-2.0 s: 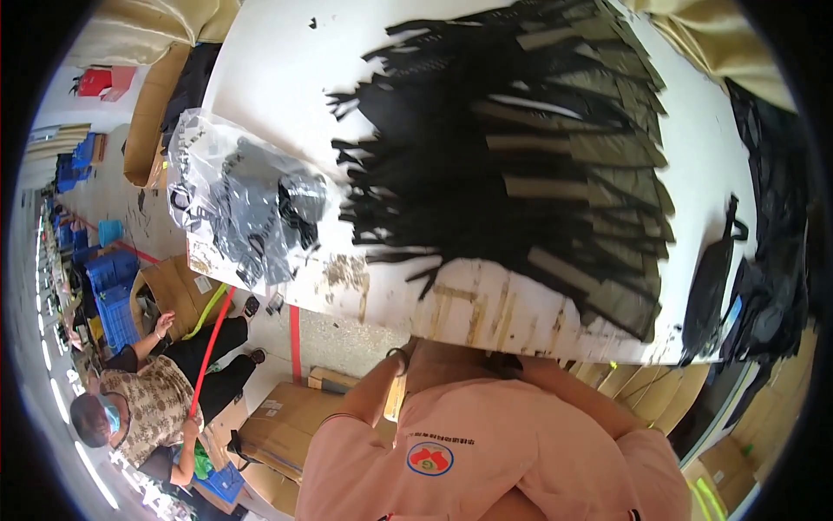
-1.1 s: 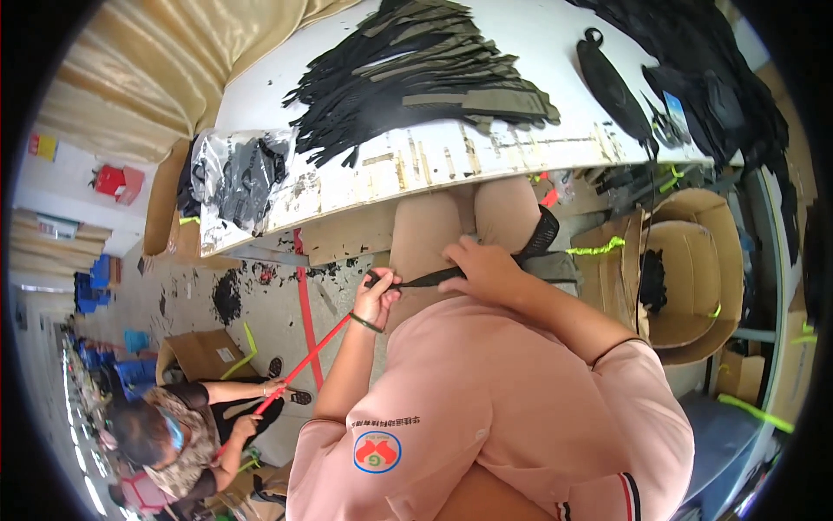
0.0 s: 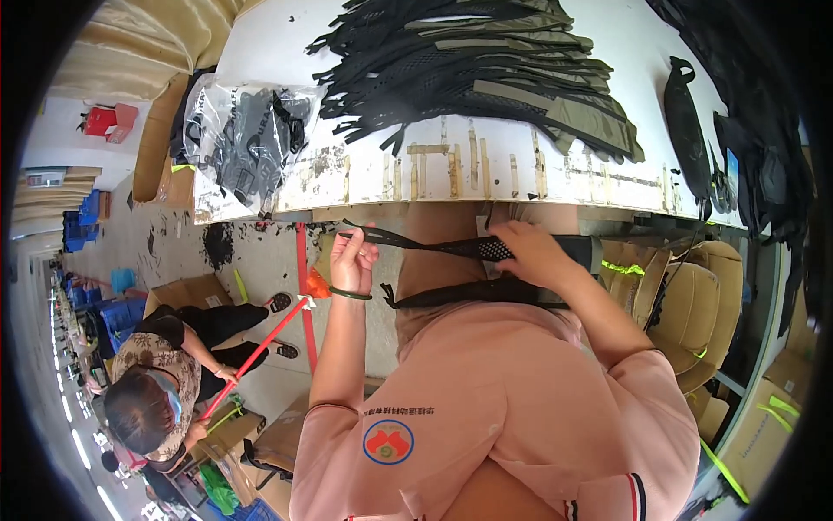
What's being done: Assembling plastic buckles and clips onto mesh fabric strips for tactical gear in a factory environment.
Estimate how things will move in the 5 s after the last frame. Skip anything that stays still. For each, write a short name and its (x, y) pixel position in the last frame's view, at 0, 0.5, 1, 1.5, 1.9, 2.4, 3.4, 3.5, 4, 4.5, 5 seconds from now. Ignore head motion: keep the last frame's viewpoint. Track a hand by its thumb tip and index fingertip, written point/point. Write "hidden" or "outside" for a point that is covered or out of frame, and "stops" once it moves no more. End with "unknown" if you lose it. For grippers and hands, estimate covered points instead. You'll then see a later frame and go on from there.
black and olive mesh strip: (489, 247) (498, 250) (420, 243) (391, 237) (472, 249) (484, 248) (486, 256) (486, 257) (486, 253) (487, 255) (479, 250)
black plastic buckle: hidden hidden hidden hidden (309, 136) (374, 178) (406, 226) (406, 226) (414, 223) (416, 225) (414, 211)
left hand: (357, 232)/(358, 231) (362, 239)/(360, 232) (364, 242)/(359, 233) (362, 236)/(359, 225) (302, 146)/(296, 127) (355, 184)/(358, 174) (387, 222)/(391, 208) (387, 223)/(391, 208) (393, 220)/(395, 203) (398, 223)/(398, 203) (395, 213)/(401, 202)
right hand: (505, 266)/(496, 232) (547, 269)/(535, 258) (419, 248)/(414, 229) (384, 242)/(385, 243) (390, 216)/(387, 215) (398, 191)/(392, 194) (411, 237)/(406, 234) (408, 236)/(404, 233) (416, 235)/(411, 230) (419, 236)/(420, 236) (418, 225)/(410, 216)

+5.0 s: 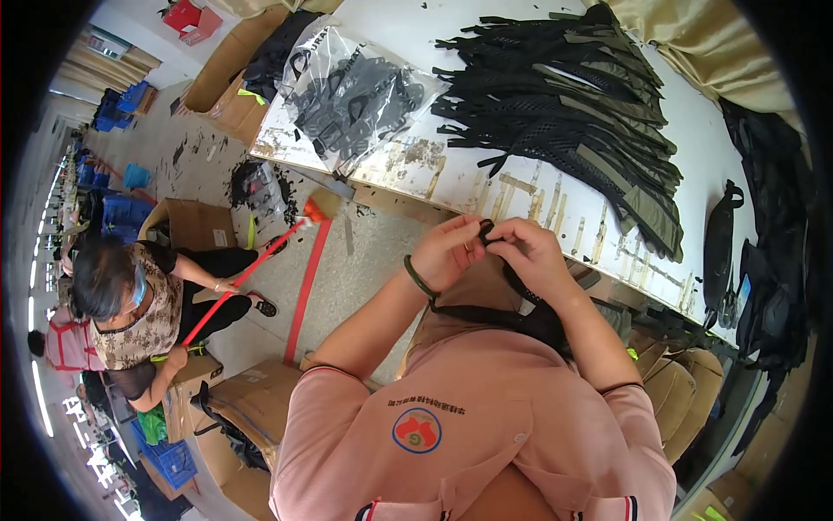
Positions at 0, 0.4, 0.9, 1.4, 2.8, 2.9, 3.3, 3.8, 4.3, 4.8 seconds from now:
black and olive mesh strip: (523, 288) (536, 316) (501, 247) (503, 254) (530, 294) stops
black and olive mesh strip: hidden hidden hidden hidden (592, 212) (590, 220) (599, 214) (585, 201) (558, 262) (491, 264)
pile of mesh strips: (566, 104) (566, 104) (566, 104) (566, 104) (576, 115) (572, 127) (562, 123) stops
black plastic buckle: (485, 232) (493, 241) (500, 247) (501, 254) (437, 263) stops
left hand: (478, 228)/(485, 220) (489, 230)/(487, 230) (494, 254)/(496, 248) (503, 267)/(500, 247) (587, 158)/(578, 120) (591, 174)/(587, 136) (570, 188)/(575, 178) (500, 173)/(498, 158) (503, 214)/(515, 221) (467, 249)/(466, 248)
right hand: (497, 248)/(494, 237) (498, 260)/(504, 249) (503, 259)/(517, 246) (514, 251)/(524, 242) (594, 214)/(620, 185) (594, 223)/(620, 194) (608, 223)/(619, 205) (595, 207)/(602, 193) (589, 278)/(592, 271) (485, 270)/(483, 244)

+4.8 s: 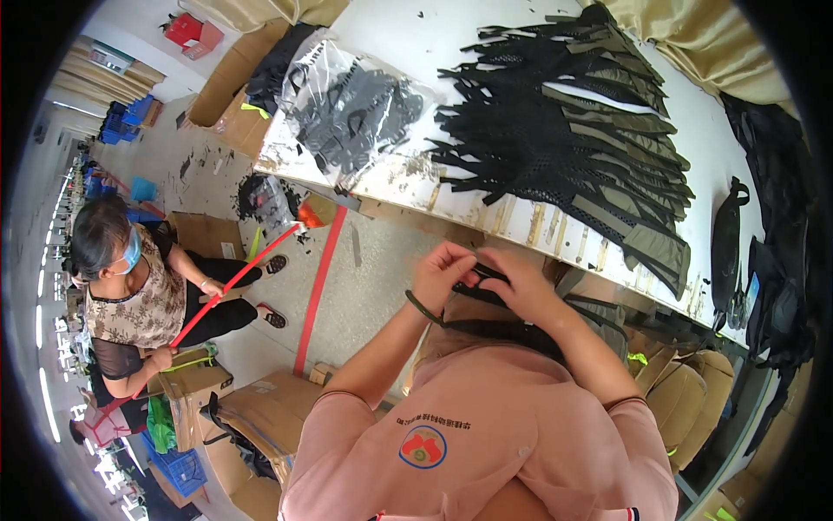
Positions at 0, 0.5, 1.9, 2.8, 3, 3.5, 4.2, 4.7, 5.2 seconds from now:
black and olive mesh strip: (495, 275) (524, 298) (542, 300) (537, 302) (536, 302) (532, 301) (523, 294) (530, 303) (534, 303)
black plastic buckle: hidden hidden (402, 137) (497, 264) (495, 267) (499, 266) (500, 269) (504, 270) (516, 273)
left hand: (471, 260)/(470, 259) (314, 138)/(293, 151) (409, 141)/(405, 134) (484, 250)/(490, 259) (487, 253)/(494, 263) (487, 251)/(487, 260) (497, 249)/(495, 259) (497, 259)/(493, 258) (518, 291)/(514, 272)
right hand: (488, 282)/(486, 255) (488, 279)/(483, 276) (498, 282)/(494, 275) (511, 272)/(503, 268) (508, 274)/(501, 274) (514, 277)/(512, 270) (516, 267)/(510, 264) (504, 280)/(516, 264) (518, 276)/(534, 268)

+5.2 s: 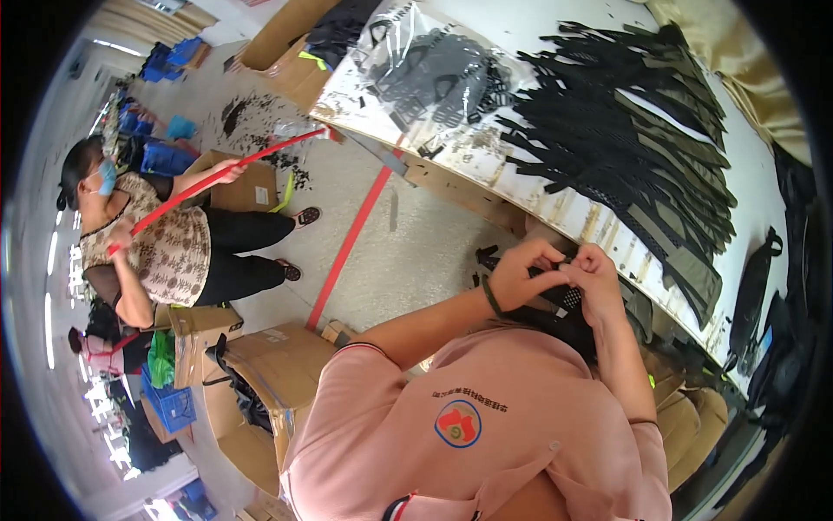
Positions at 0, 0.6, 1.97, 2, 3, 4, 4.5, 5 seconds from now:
black and olive mesh strip: hidden hidden (631, 218) (630, 218) (640, 229) (565, 283) stops
black and olive mesh strip: hidden hidden hidden hidden hidden (624, 226) (692, 251) (650, 182)
left hand: (561, 281)/(561, 262) (546, 291)/(552, 281) (580, 233)/(586, 233) (580, 233)/(586, 233) (578, 252)/(586, 258) (491, 224)/(491, 216) stops
right hand: (563, 267)/(580, 262) (556, 264)/(552, 263) (650, 244)/(655, 238) (650, 244)/(655, 237) (659, 244)/(662, 240) (617, 243)/(625, 229) (712, 266)/(712, 254) (635, 192)/(643, 174)

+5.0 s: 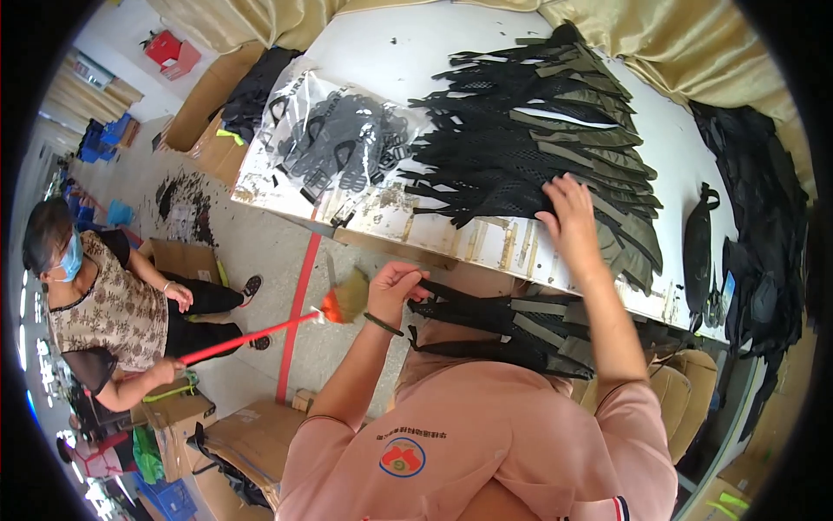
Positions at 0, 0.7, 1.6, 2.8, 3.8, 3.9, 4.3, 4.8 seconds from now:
black and olive mesh strip: (501, 314) (520, 315) (509, 325) (501, 321) (504, 315) (504, 316) (504, 324) (499, 315)
black plastic buckle: hidden (385, 167) (457, 281) (467, 283) (435, 305) (430, 304) hidden hidden
left hand: (416, 274)/(415, 270) (389, 176)/(386, 164) (446, 266)/(450, 273) (463, 271)/(459, 271) (441, 316)/(440, 304) (436, 313)/(435, 300) (474, 320)/(480, 311) (446, 292)/(442, 275)
right hand: (548, 208)/(553, 189) (460, 275)/(454, 275) (470, 291)/(462, 285) (472, 293)/(478, 280) (540, 225)/(543, 221) (553, 223)/(553, 219) (478, 298)/(475, 298) (596, 217)/(596, 208)

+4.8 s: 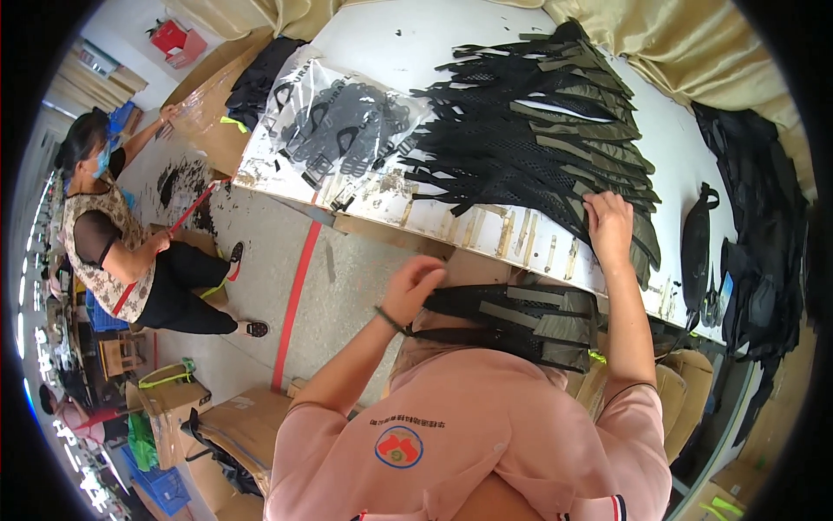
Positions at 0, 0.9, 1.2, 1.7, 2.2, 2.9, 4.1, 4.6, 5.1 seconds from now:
black and olive mesh strip: (573, 212) (474, 301) (463, 302) (467, 306) (459, 305) (482, 300) (497, 305) (491, 303) (489, 306)
left hand: (442, 278)/(438, 262) (437, 283)/(435, 273) (431, 307)/(434, 290) (439, 292)/(443, 280) (440, 285)/(441, 273) (405, 176)/(402, 172) (459, 260)/(469, 261) stops
right hand: (592, 208)/(591, 198) (479, 313)/(480, 293) (469, 308)/(473, 298) (466, 303)/(465, 304) (458, 302)/(454, 298) (456, 284)/(453, 282) (482, 282)/(477, 284) (482, 286)/(481, 280) (484, 292)/(481, 277)

